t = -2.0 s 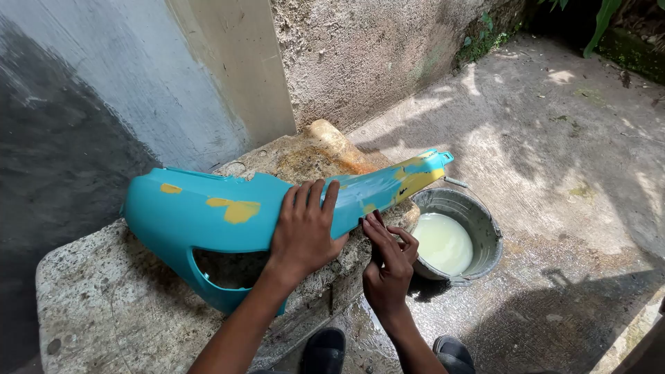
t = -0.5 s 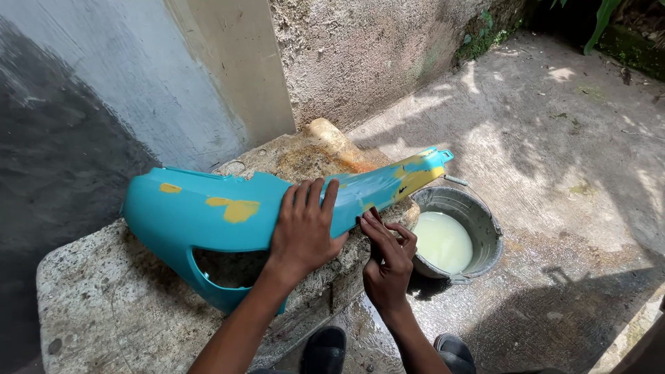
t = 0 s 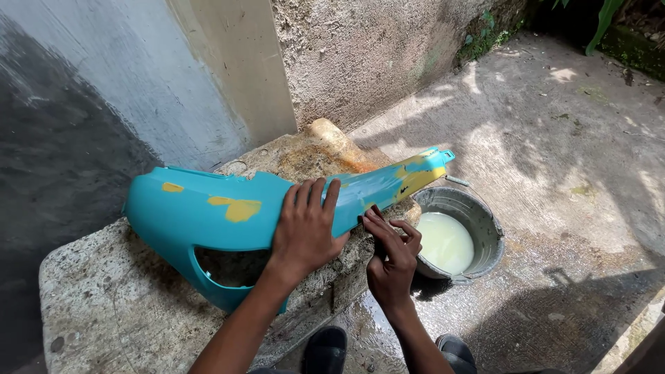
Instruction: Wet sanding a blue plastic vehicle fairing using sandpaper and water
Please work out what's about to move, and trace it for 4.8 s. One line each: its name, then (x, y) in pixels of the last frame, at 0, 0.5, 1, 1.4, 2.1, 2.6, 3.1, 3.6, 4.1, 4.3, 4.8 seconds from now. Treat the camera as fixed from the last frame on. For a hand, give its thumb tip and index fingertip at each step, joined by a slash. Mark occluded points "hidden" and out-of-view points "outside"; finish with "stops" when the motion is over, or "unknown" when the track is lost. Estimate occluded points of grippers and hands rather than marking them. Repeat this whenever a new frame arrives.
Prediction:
small dark piece of sandpaper: (370, 213) (369, 214) (366, 210) (364, 210) (383, 198) (391, 194) (384, 188) (375, 191) (376, 189) (368, 212) (368, 213)
right hand: (379, 248)/(362, 222) (376, 231)/(361, 219) (374, 230)/(356, 215) (370, 235)/(352, 216) (393, 222)/(376, 198) (389, 214)/(384, 192) (366, 211)/(379, 185) (361, 211)/(370, 186) (362, 207)/(368, 183) (351, 236)/(356, 212) (351, 236)/(357, 213)

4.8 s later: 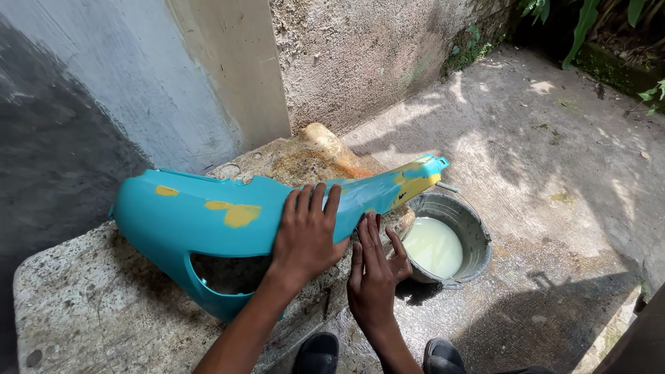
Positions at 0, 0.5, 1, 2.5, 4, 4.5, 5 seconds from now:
small dark piece of sandpaper: (370, 219) (368, 217) (369, 214) (369, 208) (386, 199) stops
right hand: (353, 242)/(359, 219) (354, 243)/(359, 218) (356, 241)/(360, 215) (355, 227)/(361, 204) (372, 215)/(379, 193) stops

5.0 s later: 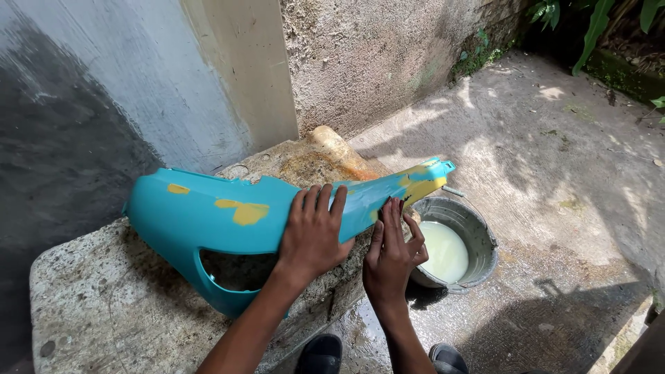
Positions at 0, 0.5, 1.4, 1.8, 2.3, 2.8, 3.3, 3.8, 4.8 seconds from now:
small dark piece of sandpaper: (394, 205) (394, 207) (405, 210) (389, 218) (395, 217) (393, 218) (388, 222) (381, 226) (379, 227)
right hand: (376, 220)/(385, 199) (375, 229)/(385, 206) (390, 225)/(400, 204) (366, 240)/(379, 216) (372, 239)/(386, 214) (370, 236)/(386, 213) (364, 240)/(383, 217) (356, 248)/(374, 224) (354, 251)/(371, 225)

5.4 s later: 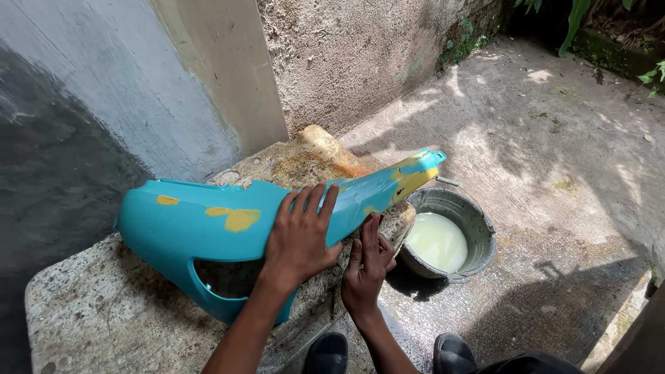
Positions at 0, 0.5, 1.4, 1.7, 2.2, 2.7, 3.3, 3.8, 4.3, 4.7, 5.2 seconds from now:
small dark piece of sandpaper: (374, 219) (377, 212) (377, 217) (375, 200) (376, 206) (376, 209) stops
right hand: (354, 239)/(367, 216) (363, 233)/(368, 210) (358, 239)/(368, 218) (364, 221)/(367, 198) (363, 228)/(366, 208) (364, 230)/(368, 210) (364, 238)/(368, 219) (368, 237)/(369, 217) (370, 235)/(368, 216) (373, 236)/(367, 217) (378, 236)/(368, 215)

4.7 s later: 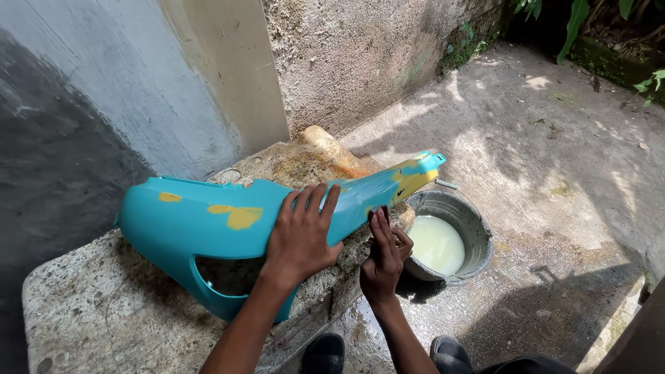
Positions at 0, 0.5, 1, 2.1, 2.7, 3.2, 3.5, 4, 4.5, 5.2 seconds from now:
small dark piece of sandpaper: (378, 213) (380, 212) (380, 212) (375, 206) (366, 196) (363, 194) (376, 210) (377, 211) (377, 211) (358, 196)
right hand: (375, 236)/(370, 217) (379, 235)/(370, 215) (379, 239)/(370, 217) (379, 230)/(367, 208) (376, 226)/(357, 197) (374, 224)/(354, 197) (382, 240)/(366, 214) (380, 237)/(365, 219) (383, 237)/(368, 218) (372, 227)/(350, 200)

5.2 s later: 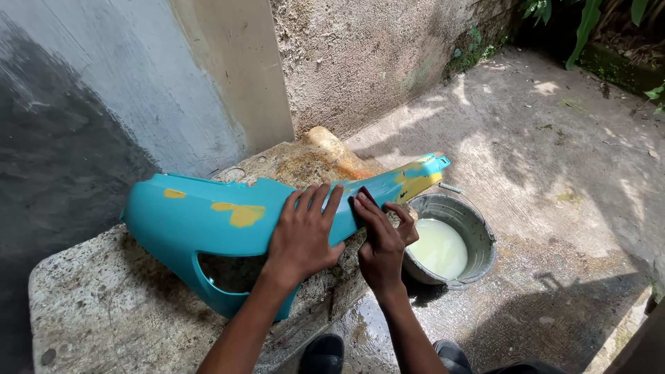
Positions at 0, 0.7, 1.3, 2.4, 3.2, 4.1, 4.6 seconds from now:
small dark piece of sandpaper: (361, 197) (375, 214) (377, 210) (369, 201) (378, 216) stops
right hand: (373, 228)/(352, 201) (384, 238)/(367, 221) (386, 237)/(369, 217) (378, 231)/(361, 204) (384, 242)/(368, 224) stops

